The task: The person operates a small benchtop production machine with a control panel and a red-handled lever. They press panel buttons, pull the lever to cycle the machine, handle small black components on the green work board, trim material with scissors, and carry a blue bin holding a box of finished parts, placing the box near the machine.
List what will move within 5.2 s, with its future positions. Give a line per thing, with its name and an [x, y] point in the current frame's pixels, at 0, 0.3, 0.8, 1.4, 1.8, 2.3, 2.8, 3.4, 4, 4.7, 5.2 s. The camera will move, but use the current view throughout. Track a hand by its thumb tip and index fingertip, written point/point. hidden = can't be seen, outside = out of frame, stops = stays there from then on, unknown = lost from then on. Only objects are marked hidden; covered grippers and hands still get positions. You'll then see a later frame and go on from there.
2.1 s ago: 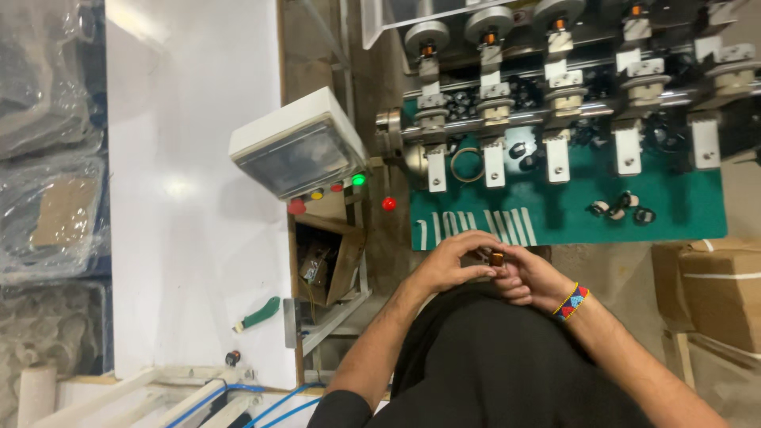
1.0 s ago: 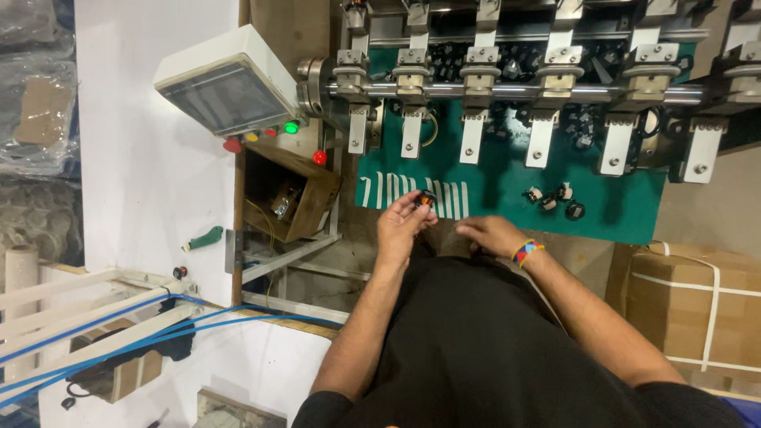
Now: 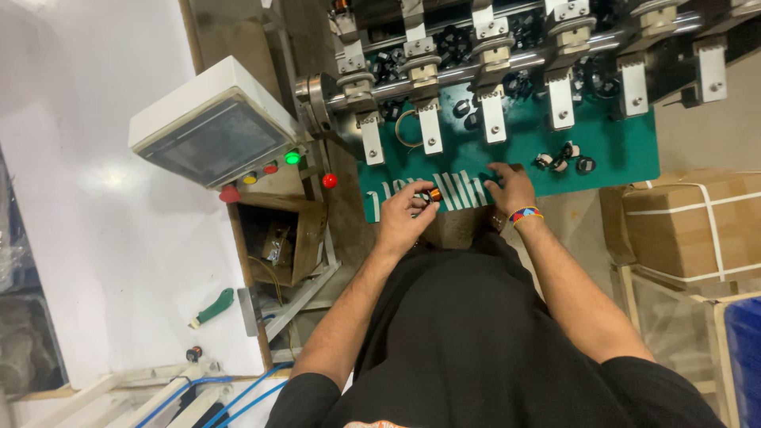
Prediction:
copper-wound black bobbin: [430, 195] [421, 210] [491, 182] [469, 179] [459, 201] [457, 208] [497, 221] [555, 165] hidden hidden hidden
white tape strip: [482, 190] [468, 187] [499, 176] [487, 190] [473, 203] [454, 207] hidden hidden hidden hidden hidden
handful of black bobbins: hidden hidden hidden hidden hidden hidden hidden hidden hidden [496, 180] [471, 221]
left hand: [437, 204]/[432, 184] [427, 220]/[422, 200] [494, 194]/[502, 163] [479, 190]/[475, 166] [448, 206]/[457, 194] [446, 217]/[433, 165] [488, 223]/[496, 217] [503, 129]/[487, 92] [497, 122]/[492, 99] [505, 150]/[509, 146] [465, 184]/[491, 193]
right hand: [483, 180]/[486, 160] [464, 177]/[465, 174] [502, 185]/[499, 164] [498, 192]/[493, 207] [481, 198]/[482, 195] [472, 224]/[469, 201] [501, 232]/[504, 213] [559, 192]/[562, 176] [601, 248]/[597, 248] [560, 210]/[559, 207] [523, 187]/[512, 174]

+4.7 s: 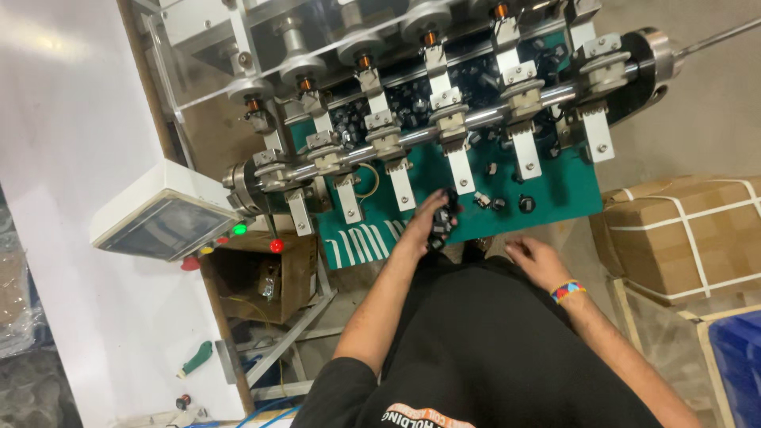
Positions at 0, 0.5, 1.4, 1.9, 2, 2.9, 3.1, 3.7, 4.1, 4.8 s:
handful of black bobbins: [441, 224] [416, 267] [478, 243] [481, 267] [483, 264] [466, 265] [460, 264] [466, 249] [431, 279] [418, 268]
black plastic bobbin: hidden [448, 233] [530, 215] [598, 167] stops
left hand: [444, 197]/[452, 188] [405, 234]/[435, 238] [484, 212]/[499, 213] [490, 241]/[489, 230] [494, 237]/[489, 226] [468, 235]/[466, 226] [459, 236]/[461, 231] [463, 214]/[471, 222] [427, 242]/[438, 253] [419, 230]/[429, 252]
right hand: [507, 247]/[510, 242] [463, 231]/[453, 218] [522, 217]/[522, 204] [578, 168]/[570, 164] [576, 164]/[568, 160] [522, 182]/[515, 177] [526, 179]/[519, 176] [480, 236]/[476, 220] [469, 197]/[463, 192] [433, 256]/[425, 240]

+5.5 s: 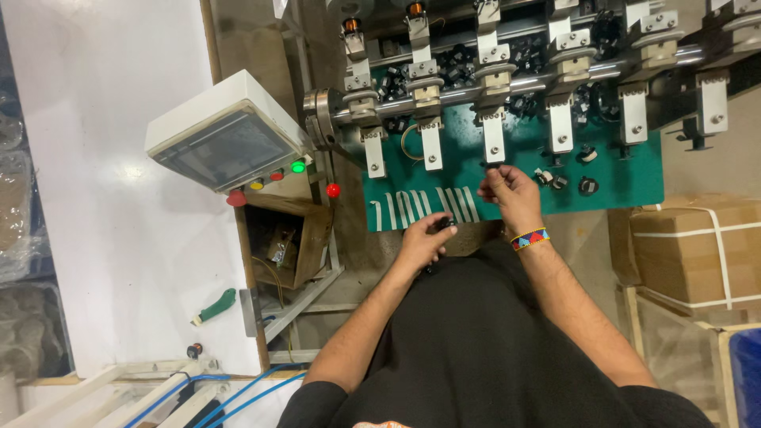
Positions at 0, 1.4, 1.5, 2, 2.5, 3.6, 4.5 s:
handful of black bobbins: [438, 238] [401, 208] [396, 212] hidden hidden hidden hidden
bunch of white-taped coils: [564, 180] [564, 180] [564, 180] [564, 180] [564, 180] [582, 167] [420, 277]
left hand: [452, 229]/[450, 212] [400, 221]/[395, 194] [398, 220]/[393, 195] [381, 209]/[377, 196] [377, 257]/[369, 251] [436, 306]/[434, 314] [399, 268]/[426, 240]
right hand: [491, 171]/[485, 173] [404, 216]/[403, 205] [400, 216]/[398, 208] [396, 185]/[391, 186] [511, 183]/[539, 161] [569, 184]/[574, 168] [429, 295]/[415, 274]

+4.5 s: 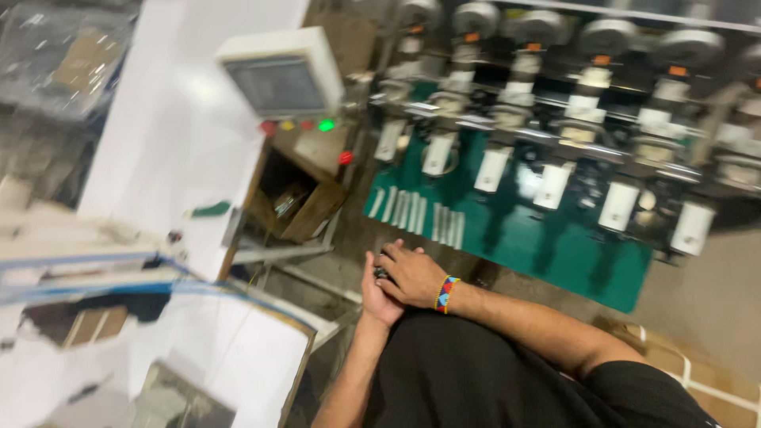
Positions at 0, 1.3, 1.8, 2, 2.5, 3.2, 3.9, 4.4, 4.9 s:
bunch of white-taped coils: [383, 271] [219, 376] [219, 376] hidden hidden hidden hidden hidden hidden
roll of masking tape: [438, 159] [438, 159] [471, 195] [503, 261] [508, 251] hidden hidden hidden hidden
left hand: [369, 252]/[403, 241] [231, 329]/[218, 322] [376, 302]/[379, 292] [423, 284]/[424, 270] [491, 237]/[496, 244] [535, 275]/[522, 278] outside outside outside
right hand: [380, 286]/[378, 264] [437, 227]/[445, 211] [470, 208]/[468, 203] [488, 267]/[494, 260] [510, 291]/[528, 276] outside outside outside outside

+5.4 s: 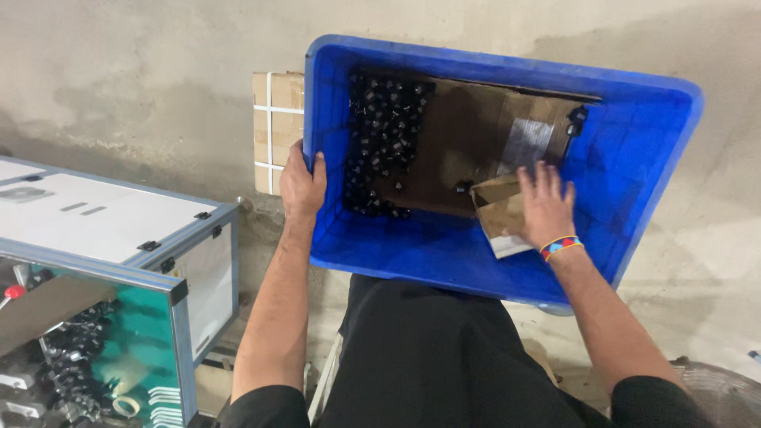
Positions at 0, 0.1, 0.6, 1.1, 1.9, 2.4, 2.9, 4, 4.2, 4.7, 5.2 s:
blue plastic bin: [493, 169] [495, 169] [501, 160] [491, 151] [493, 157] [494, 171] [476, 174] [470, 179] [474, 177] [477, 172] [475, 163]
small open cardboard box: [509, 214] [515, 216] [545, 149] [504, 148] [541, 168] [509, 145] [454, 129] [400, 154] [402, 151] [412, 179] [493, 157]
left hand: [322, 147]/[304, 130] [321, 148]/[304, 131] [321, 147]/[303, 132] [321, 154]/[306, 139] stops
right hand: [504, 236]/[520, 167] [498, 261]/[483, 195] [498, 194]/[491, 186] [495, 139]/[520, 109] [507, 144]/[579, 142] [450, 136]/[544, 125] [426, 96]/[437, 97] [375, 126]/[380, 126] [382, 132]/[390, 130] [400, 148]/[385, 137] [473, 138]/[475, 126]

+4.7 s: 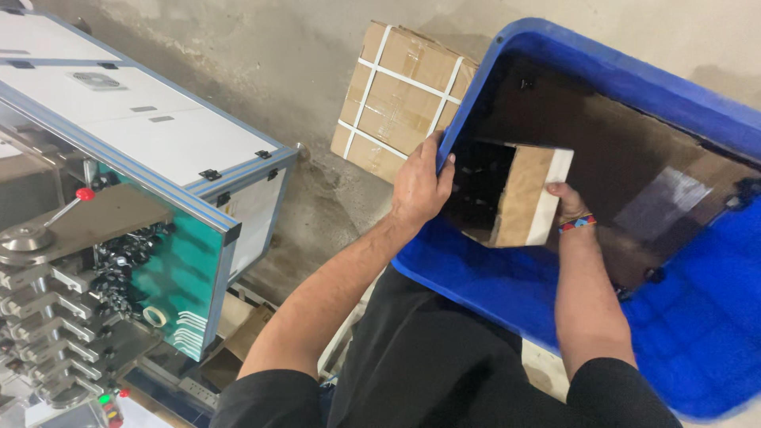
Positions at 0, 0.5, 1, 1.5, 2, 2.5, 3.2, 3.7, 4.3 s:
small open cardboard box: [514, 194] [613, 196] [521, 216] [498, 200] [501, 202] [497, 200] [508, 204] [493, 199] [494, 202]
right hand: [542, 171]/[519, 147] [623, 180]/[626, 164] [513, 211]/[523, 207] [508, 184]/[501, 181] [514, 196]/[507, 183] [536, 181]/[508, 177] [502, 195]/[498, 184] [487, 201]/[488, 185] [498, 206]/[488, 198]

